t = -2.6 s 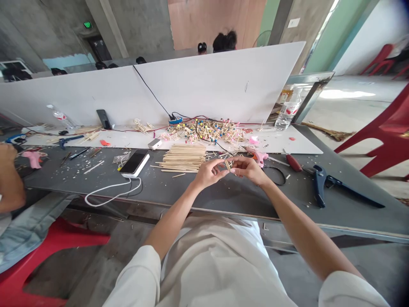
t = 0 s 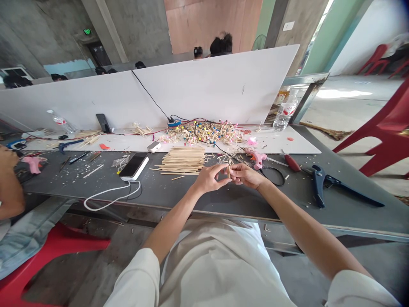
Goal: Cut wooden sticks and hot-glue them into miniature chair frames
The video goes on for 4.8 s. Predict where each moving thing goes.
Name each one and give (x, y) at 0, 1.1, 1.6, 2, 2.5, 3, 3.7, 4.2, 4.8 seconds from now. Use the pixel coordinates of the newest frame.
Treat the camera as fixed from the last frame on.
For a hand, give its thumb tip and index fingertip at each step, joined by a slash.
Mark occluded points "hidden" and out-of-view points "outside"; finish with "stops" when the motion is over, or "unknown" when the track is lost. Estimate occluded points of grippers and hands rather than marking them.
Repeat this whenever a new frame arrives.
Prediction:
left hand: (230, 180)/(229, 166) (232, 178)/(229, 166) (232, 179)/(230, 165) (232, 179)/(230, 166) (231, 178)/(229, 164) (230, 178)/(230, 165) (231, 177)/(229, 164) (231, 177)/(229, 165) (226, 169)/(224, 161)
right hand: (230, 173)/(229, 176) (230, 166)/(233, 172) (233, 159)/(233, 168) (234, 161)/(238, 165) (232, 161)/(234, 166) (231, 165)/(233, 168) (231, 164)/(232, 169) (230, 170)/(232, 175) (225, 172)/(224, 173)

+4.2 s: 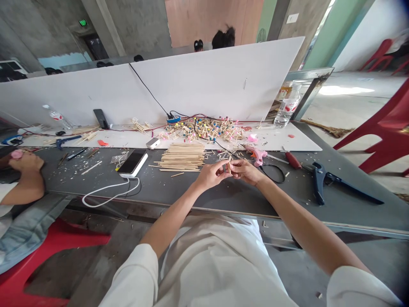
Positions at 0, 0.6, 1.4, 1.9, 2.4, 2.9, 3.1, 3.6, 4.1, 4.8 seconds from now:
small wooden stick frame: (228, 167) (225, 165) (221, 175) stops
left hand: (231, 174)/(229, 162) (226, 166)/(224, 158) (220, 175)/(222, 175) (214, 175)/(222, 176) (215, 175)/(222, 176) (214, 176)/(222, 176) (215, 175)/(221, 176) (217, 176)/(221, 178) (219, 174)/(219, 178) (216, 178)/(219, 179)
right hand: (230, 167)/(232, 172) (225, 169)/(224, 170) (225, 175)/(223, 176) (226, 175)/(223, 177) (226, 175)/(224, 178) (226, 175)/(224, 177) (227, 175)/(222, 175) (230, 177)/(222, 172) (228, 171)/(223, 174) (226, 172)/(222, 175)

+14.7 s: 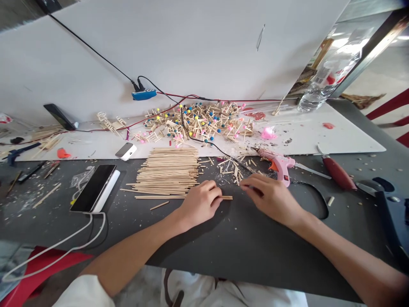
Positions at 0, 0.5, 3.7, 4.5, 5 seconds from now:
small wooden stick frame: (225, 198) (223, 194) (216, 195) stops
pink hot glue gun: (281, 165) (280, 165) (247, 194) (247, 193) hidden
right hand: (247, 186)/(241, 188) (277, 171)/(288, 166) (243, 199)/(252, 202) (248, 201)/(255, 200) unknown

